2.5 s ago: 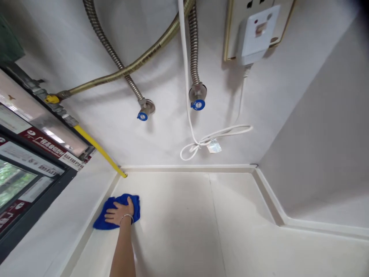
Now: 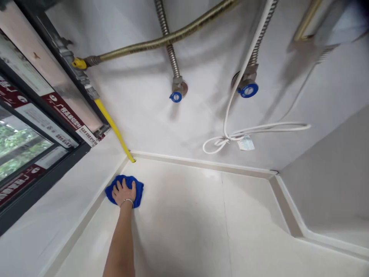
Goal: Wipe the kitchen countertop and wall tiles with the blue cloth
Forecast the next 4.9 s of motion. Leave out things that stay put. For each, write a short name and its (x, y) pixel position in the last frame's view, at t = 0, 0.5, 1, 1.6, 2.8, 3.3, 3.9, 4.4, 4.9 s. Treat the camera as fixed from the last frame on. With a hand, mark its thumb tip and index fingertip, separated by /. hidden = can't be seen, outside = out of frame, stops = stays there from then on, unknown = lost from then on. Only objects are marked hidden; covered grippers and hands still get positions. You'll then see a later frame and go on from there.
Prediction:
blue cloth: (124, 192) (142, 175) (193, 185) outside outside outside outside outside outside
left hand: (132, 181)/(123, 180) (153, 169)/(143, 165) (207, 184)/(195, 171) outside outside outside outside (288, 259)/(269, 230) (266, 236)/(250, 213)

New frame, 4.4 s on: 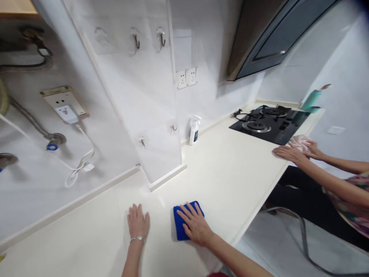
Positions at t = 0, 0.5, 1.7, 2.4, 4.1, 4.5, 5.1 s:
blue cloth: (188, 220) (225, 182) (227, 219) (219, 185) (228, 202) (213, 186) (170, 195)
left hand: (145, 214)/(140, 206) (141, 211)/(134, 205) (142, 207)/(135, 202) (141, 210)/(134, 204) (118, 232)/(111, 224) stops
right hand: (185, 224)/(177, 210) (218, 180)/(220, 172) (224, 223)/(216, 206) (212, 183)/(216, 175) (221, 203)/(218, 192) (205, 185)/(208, 176) (163, 201)/(164, 188)

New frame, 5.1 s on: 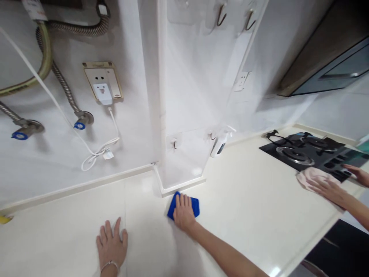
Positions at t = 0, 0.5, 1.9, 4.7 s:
blue cloth: (183, 206) (204, 254) (224, 246) (146, 179)
left hand: (123, 232)/(117, 220) (123, 229)/(117, 218) (193, 256)/(190, 235) (153, 180)/(153, 172)
right hand: (175, 211)/(178, 196) (209, 276)/(190, 252) (211, 252)/(212, 232) (247, 250)/(242, 239)

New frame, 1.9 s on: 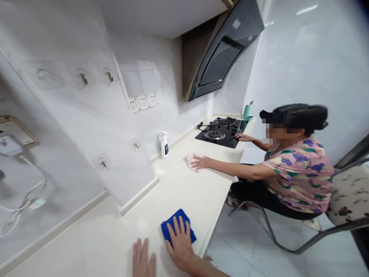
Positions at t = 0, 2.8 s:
blue cloth: (178, 229) (105, 211)
left hand: (154, 254)/(151, 238) (113, 207)/(112, 200)
right hand: (169, 241)/(168, 224) (196, 222)/(192, 215)

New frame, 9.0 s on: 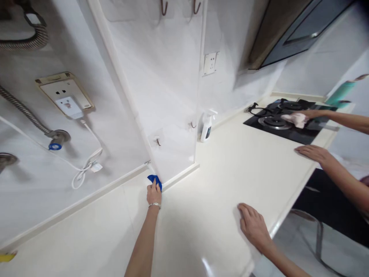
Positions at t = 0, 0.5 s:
blue cloth: (155, 183) (182, 216)
left hand: (156, 185)/(154, 180) (195, 228)/(195, 213)

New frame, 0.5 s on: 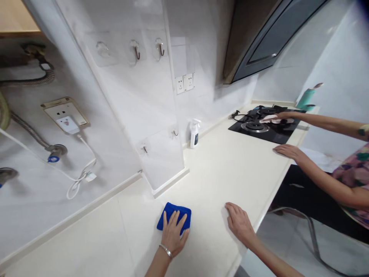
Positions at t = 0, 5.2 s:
blue cloth: (174, 219) (42, 251)
left hand: (186, 230)/(187, 215) (49, 249)/(39, 243)

